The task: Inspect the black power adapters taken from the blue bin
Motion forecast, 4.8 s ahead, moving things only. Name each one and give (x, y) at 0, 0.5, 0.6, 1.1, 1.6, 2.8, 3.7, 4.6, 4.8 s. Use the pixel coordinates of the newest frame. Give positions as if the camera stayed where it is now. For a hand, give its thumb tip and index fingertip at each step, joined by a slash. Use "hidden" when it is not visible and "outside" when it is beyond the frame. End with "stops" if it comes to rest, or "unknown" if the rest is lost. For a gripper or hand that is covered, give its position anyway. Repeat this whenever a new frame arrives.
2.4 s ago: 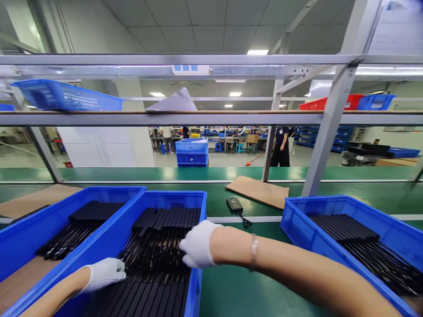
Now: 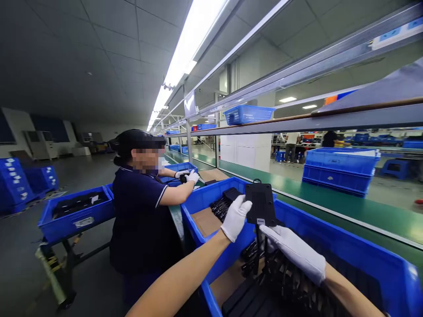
black power adapter with cables: (260, 203) (265, 214) (268, 222) stops
left hand: (250, 201)/(254, 198) (246, 198)/(252, 190) (250, 200)/(258, 195) (251, 200)/(260, 197) (249, 199)/(260, 197) stops

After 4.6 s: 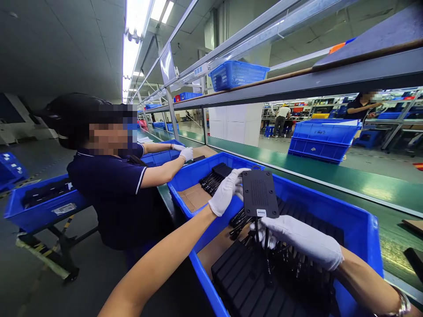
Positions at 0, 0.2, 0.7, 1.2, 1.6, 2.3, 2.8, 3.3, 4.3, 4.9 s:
left hand: (237, 169)/(251, 171) (237, 169)/(252, 171) (237, 169)/(252, 171) (238, 170)/(252, 171) (240, 171)/(252, 171) (240, 172)/(252, 172) (243, 173)/(251, 171) (246, 174)/(251, 170) (244, 181)/(249, 178) (249, 186)/(248, 179)
right hand: (260, 218)/(264, 242) (260, 217)/(262, 241) (261, 218)/(258, 238) (261, 218)/(255, 236) (262, 218)/(255, 234) (261, 219)/(254, 233) (263, 218)/(258, 234) (260, 215)/(263, 232) (261, 220)/(262, 231) (262, 218)/(269, 235)

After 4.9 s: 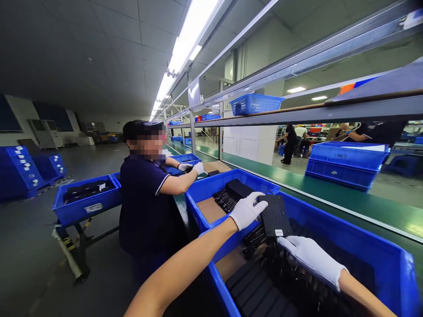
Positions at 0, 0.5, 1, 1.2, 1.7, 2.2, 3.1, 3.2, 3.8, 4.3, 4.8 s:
left hand: (266, 203)/(264, 196) (266, 204)/(263, 197) (264, 203)/(262, 198) (264, 203)/(262, 198) (265, 203)/(262, 198) (264, 203)/(263, 198) (268, 203)/(268, 192) (267, 202)/(267, 192) (252, 188)/(266, 193) stops

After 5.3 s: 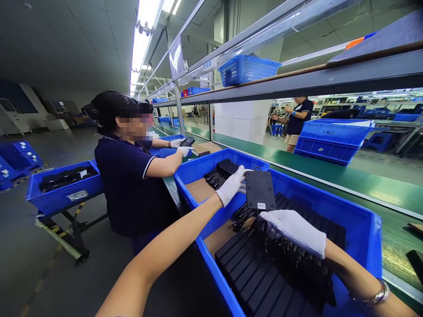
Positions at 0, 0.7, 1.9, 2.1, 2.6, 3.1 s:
black power adapter with cables: (260, 191) (259, 189) (260, 187) (259, 187) (261, 182) (257, 188)
left hand: (244, 166)/(257, 173) (244, 166)/(257, 173) (244, 164)/(258, 171) (244, 165)/(258, 171) (253, 172)/(261, 176) (260, 176)/(259, 181)
right hand: (261, 213)/(274, 230) (261, 212)/(273, 229) (262, 209)/(264, 229) (262, 209)/(265, 229) (266, 202)/(272, 221) (264, 209)/(271, 216)

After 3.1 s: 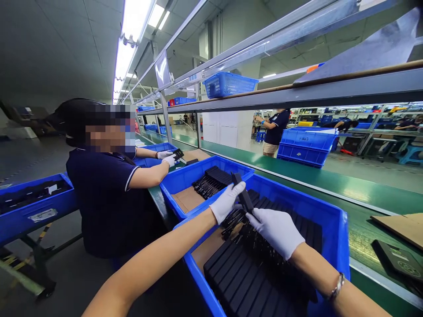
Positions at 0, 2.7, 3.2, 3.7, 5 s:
left hand: (243, 182)/(243, 188) (274, 297)/(267, 276) (267, 280)/(261, 271) unknown

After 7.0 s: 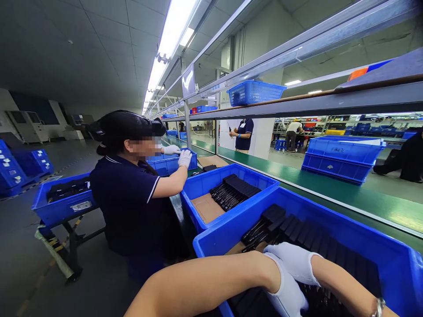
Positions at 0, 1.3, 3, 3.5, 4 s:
black power adapter with cables: hidden hidden (288, 220) (290, 225) (282, 209)
left hand: outside/(298, 313) (305, 314)/(291, 297) (292, 232)/(286, 229) (299, 242)/(287, 238) (282, 210)/(279, 206)
right hand: (271, 267)/(267, 267) (269, 248)/(271, 252) (278, 213)/(271, 213) unknown

